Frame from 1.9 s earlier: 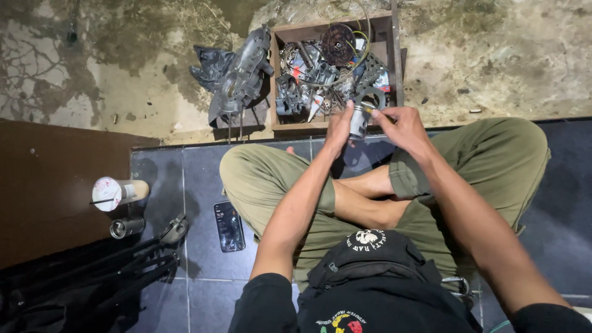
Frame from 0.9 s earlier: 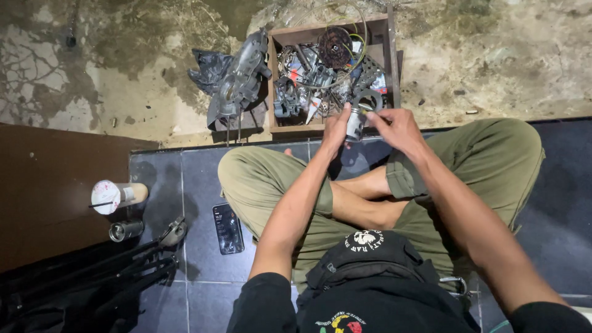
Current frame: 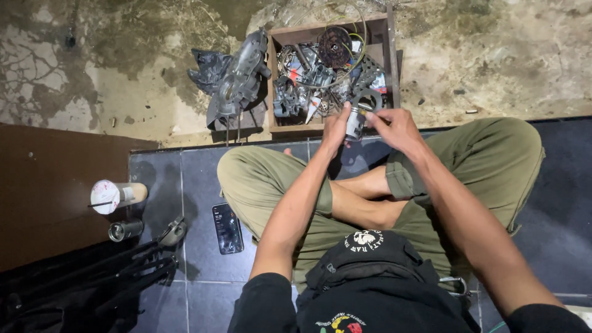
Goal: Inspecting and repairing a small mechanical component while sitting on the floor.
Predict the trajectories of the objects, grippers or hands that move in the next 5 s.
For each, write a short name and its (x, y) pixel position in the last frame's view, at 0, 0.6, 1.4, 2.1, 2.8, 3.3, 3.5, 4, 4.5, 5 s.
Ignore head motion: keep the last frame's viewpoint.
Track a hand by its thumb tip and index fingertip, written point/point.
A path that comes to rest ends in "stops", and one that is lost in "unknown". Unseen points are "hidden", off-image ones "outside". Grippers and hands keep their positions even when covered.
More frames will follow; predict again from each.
thin yellow-handled tool: (370, 114) (367, 126) (367, 123) (367, 125) (368, 125) (373, 112) (372, 113) (369, 118) (367, 122) (370, 113)
left hand: (350, 103)/(355, 125) (351, 102)/(356, 120) (352, 102)/(356, 120) (351, 102)/(355, 122) (351, 101)/(357, 118) (350, 100)/(356, 117) (348, 101)/(354, 118) (346, 95)/(355, 113) stops
right hand: (366, 114)/(366, 123) (365, 129)/(365, 136) (366, 123)/(366, 132) (364, 127)/(367, 135) (365, 127)/(368, 137) (369, 113)/(370, 124) (367, 118)/(368, 128) stops

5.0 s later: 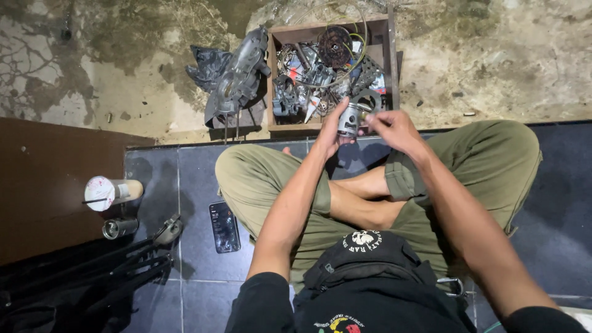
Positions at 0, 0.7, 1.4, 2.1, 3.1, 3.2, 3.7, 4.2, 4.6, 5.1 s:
left hand: (347, 95)/(359, 113) (347, 97)/(356, 113) (347, 96)/(354, 113) (347, 98)/(353, 111) (344, 95)/(352, 111) (344, 98)/(353, 113) (339, 106)/(345, 115) (348, 108)/(354, 117) (347, 107)/(356, 116) (357, 115)/(357, 112)

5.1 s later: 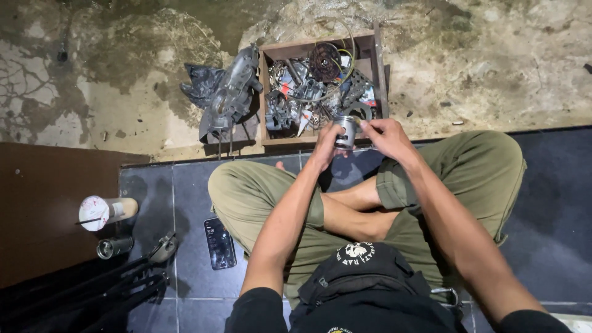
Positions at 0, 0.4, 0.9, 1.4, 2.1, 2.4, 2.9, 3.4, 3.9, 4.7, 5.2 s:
left hand: (347, 129)/(346, 126) (348, 132)/(345, 123) (351, 133)/(343, 122) (348, 132)/(339, 120) stops

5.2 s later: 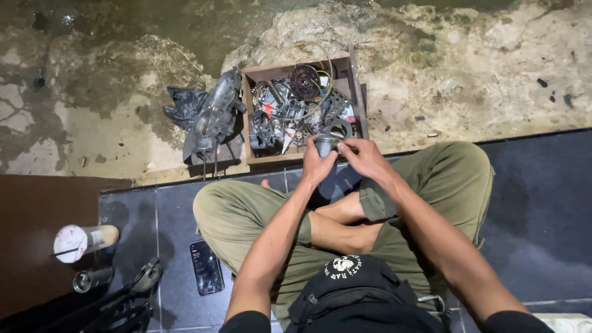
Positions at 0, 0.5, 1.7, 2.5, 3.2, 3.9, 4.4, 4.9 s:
thin yellow-handled tool: (343, 142) (343, 142) (350, 141) (351, 144) (353, 146) (353, 149) (355, 142) (357, 134)
left hand: (336, 151)/(321, 135) (334, 151)/(319, 135) (336, 151)/(319, 131) (337, 153)/(317, 131) (336, 156)/(317, 131) (338, 158)/(319, 133) (335, 151)/(312, 130) (318, 137)/(323, 137)
right hand: (340, 144)/(340, 154) (340, 145)/(341, 153) (346, 142)/(347, 150) (345, 143)/(346, 152) (345, 145)/(347, 153) (343, 147)/(346, 155) (348, 141)/(349, 146) (353, 129)/(348, 140)

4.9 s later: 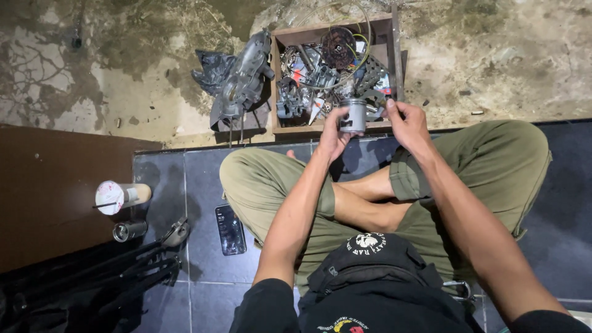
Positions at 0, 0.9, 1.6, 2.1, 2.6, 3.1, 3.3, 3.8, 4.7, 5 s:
thin yellow-handled tool: (392, 105) (382, 109) (379, 110) (378, 112) (378, 111) (380, 113) (379, 113) (381, 112) (384, 116) (389, 103)
left hand: (349, 107)/(355, 107) (353, 98)/(362, 109) (354, 103)/(359, 115) (357, 104)/(360, 119) (356, 104)/(360, 119) (355, 102)/(358, 119) (356, 103)/(358, 121) (357, 103)/(359, 120) (355, 102)/(357, 116) (359, 103)/(359, 113)
right hand: (388, 100)/(382, 113) (379, 108)/(381, 122) (376, 109)/(378, 123) (374, 112)/(375, 125) (375, 111)/(380, 125) (377, 113)/(381, 127) (376, 112)/(379, 126) (377, 113)/(382, 127) (377, 114)/(382, 127) (386, 100)/(384, 115)

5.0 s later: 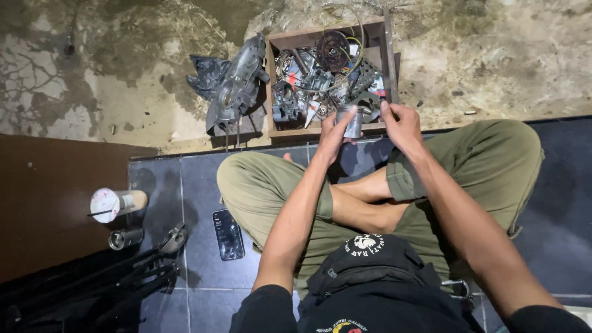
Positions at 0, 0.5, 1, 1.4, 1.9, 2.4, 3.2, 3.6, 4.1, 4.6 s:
thin yellow-handled tool: (385, 106) (380, 112) (375, 117) (381, 120) (372, 118) (380, 121) (377, 117) (379, 118) (380, 120) (384, 110)
left hand: (356, 107)/(355, 117) (361, 116)/(354, 115) (368, 126)/(356, 120) (368, 127)/(354, 120) (366, 130)/(351, 122) (367, 130)/(349, 120) (366, 130)/(348, 118) (366, 130)/(346, 117) (367, 128)/(349, 120) (364, 117)/(354, 111)
right hand: (382, 104)/(380, 118) (375, 109)/(373, 123) (369, 116)/(369, 126) (368, 115)/(371, 126) (367, 118)/(369, 129) (370, 117)/(372, 126) (371, 115)/(371, 126) (374, 115)/(377, 128) (370, 117)/(373, 127) (383, 107)/(381, 121)

